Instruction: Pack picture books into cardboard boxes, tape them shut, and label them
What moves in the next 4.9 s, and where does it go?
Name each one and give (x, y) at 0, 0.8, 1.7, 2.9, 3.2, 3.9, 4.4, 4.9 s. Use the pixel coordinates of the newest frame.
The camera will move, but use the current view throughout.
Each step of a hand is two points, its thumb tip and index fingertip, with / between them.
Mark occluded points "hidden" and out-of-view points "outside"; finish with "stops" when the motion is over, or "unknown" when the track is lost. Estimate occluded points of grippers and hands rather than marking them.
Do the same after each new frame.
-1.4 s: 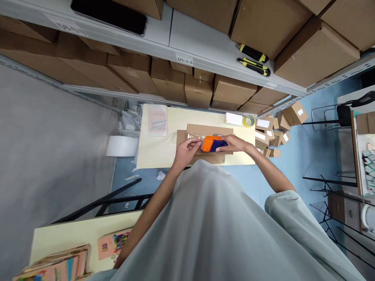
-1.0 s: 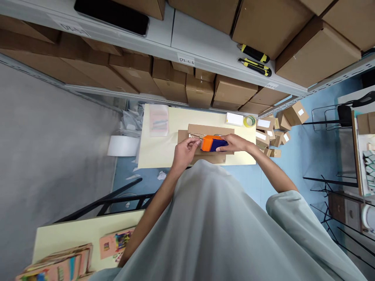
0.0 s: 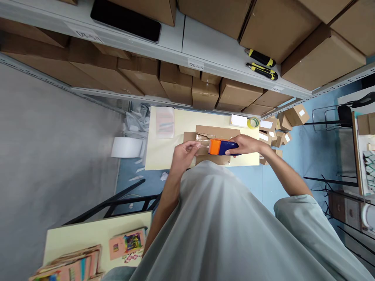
orange and blue tape dispenser: (223, 148) (219, 139) (219, 141) (240, 141) (249, 142) (265, 141) (262, 141) (256, 140)
left hand: (200, 144)/(198, 145) (187, 140)/(186, 141) (198, 142)/(195, 140) (213, 151)/(212, 130) stops
right hand: (226, 154)/(234, 153) (217, 146)/(231, 146) (213, 149)/(230, 148) (234, 148)/(246, 148) (245, 148)/(255, 149) (266, 146)/(272, 148) (259, 147)/(264, 146) (256, 144)/(257, 141)

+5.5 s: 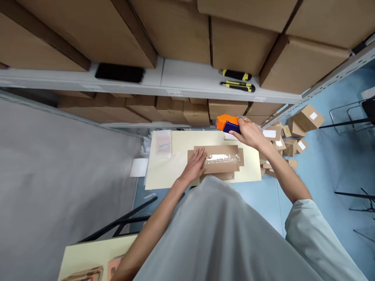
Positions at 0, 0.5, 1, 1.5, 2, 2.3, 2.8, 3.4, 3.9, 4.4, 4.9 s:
orange and blue tape dispenser: (230, 125) (189, 76) (191, 76) stops
long cardboard box: (218, 160) (218, 160) (218, 160) (218, 160) (216, 159) (215, 159) (215, 158) (205, 150) (205, 154) (201, 150) (202, 152)
left hand: (203, 168)/(207, 152) (203, 168)/(207, 154) (197, 105)/(190, 84) (212, 158)/(212, 145) (208, 165)/(201, 152) (205, 157)/(200, 152) (190, 162)/(188, 150) (181, 167)/(180, 155) (182, 151)/(178, 146) unknown
right hand: (231, 131)/(237, 122) (190, 81)/(198, 73) (190, 83)/(197, 73) (223, 147)/(222, 137) (232, 161)/(235, 150) (229, 157)/(239, 150) (237, 161)/(240, 154) (223, 165)/(225, 156) (221, 153)/(226, 149) (226, 157)/(226, 156) (234, 159)/(236, 154)

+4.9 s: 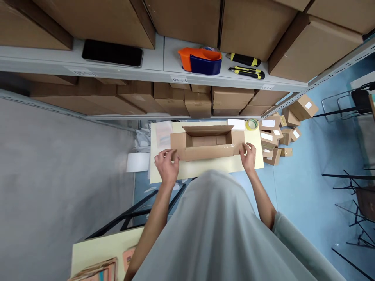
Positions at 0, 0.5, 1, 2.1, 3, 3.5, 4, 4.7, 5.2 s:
foam-wrapped pink picture book: (164, 136) (164, 136) (164, 136) (165, 134) (180, 140) (215, 145) (216, 139) (207, 141) (203, 150)
left hand: (179, 154)/(175, 149) (188, 154)/(188, 149) (194, 162)/(190, 148) (162, 146)/(161, 141) (157, 142)/(164, 142) (205, 147)/(206, 149) (215, 148)/(210, 149) (207, 165)/(213, 162) (205, 167)/(210, 163)
right hand: (241, 149)/(242, 144) (235, 153)/(234, 149) (231, 158)/(232, 148) (161, 144)/(169, 139) (179, 148)/(183, 139) (222, 144)/(222, 144) (215, 144)/(222, 136) (212, 145)/(209, 138) (211, 151)/(206, 147)

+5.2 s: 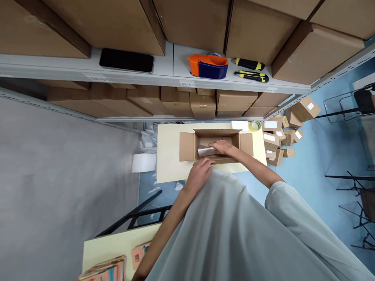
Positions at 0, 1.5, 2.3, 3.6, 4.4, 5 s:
orange and blue tape dispenser: (209, 66) (209, 66) (209, 66) (209, 66) (211, 70) (220, 150)
foam-wrapped pink picture book: (208, 151) (217, 144) hidden hidden hidden hidden
left hand: (211, 166)/(216, 164) (205, 160)/(205, 151) (202, 148)/(201, 141) (204, 110)/(204, 102) (205, 89)/(205, 76) (204, 154)/(204, 151)
right hand: (216, 152)/(211, 148) (228, 159)/(228, 151) (234, 146)/(234, 139) (221, 107)/(220, 97) (211, 82)/(214, 77) (219, 159)/(225, 156)

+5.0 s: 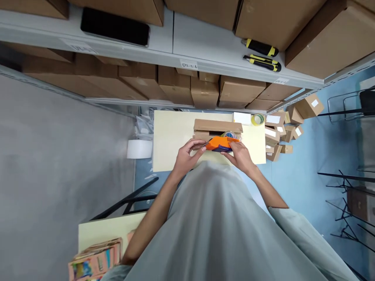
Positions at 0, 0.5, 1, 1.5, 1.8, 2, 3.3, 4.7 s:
orange and blue tape dispenser: (221, 144) (219, 146) (218, 147) (216, 148) (216, 154) (220, 152) (210, 131) (219, 135)
left hand: (205, 147)/(204, 143) (200, 146)/(202, 142) (199, 146)/(204, 144) (195, 147)/(196, 149) (193, 153)/(194, 156) (183, 153)/(184, 155) (186, 137)/(185, 137) (214, 147)/(203, 128)
right hand: (220, 152)/(225, 149) (218, 156)/(224, 152) (218, 157)/(223, 153) (216, 158)/(222, 155) (216, 164)/(223, 161) (221, 162)/(227, 159) (209, 137)/(220, 135) (214, 146)/(223, 139)

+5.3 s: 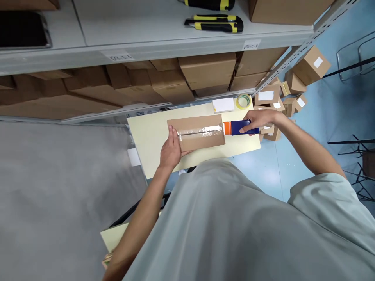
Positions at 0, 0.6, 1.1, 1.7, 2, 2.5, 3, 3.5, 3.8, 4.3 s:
orange and blue tape dispenser: (239, 127) (245, 126) (248, 128) (249, 127) (240, 129) (243, 121) (198, 106) (132, 25) (132, 20) (131, 15)
left hand: (194, 145)/(177, 128) (198, 144)/(179, 128) (200, 145)/(181, 128) (202, 146)/(181, 128) (202, 150)/(181, 128) (204, 147)/(183, 124) (183, 134)/(155, 89) (134, 53)/(81, 10) (148, 57)/(85, 4) (201, 143)/(199, 127)
right hand: (237, 137)/(247, 133) (249, 133)/(253, 131) (251, 133)/(255, 133) (250, 133)/(256, 132) (242, 134)/(245, 132) (244, 127)/(250, 124) (197, 117)/(205, 110) (138, 37)/(130, 9) (130, 27)/outside (203, 132)/(201, 120)

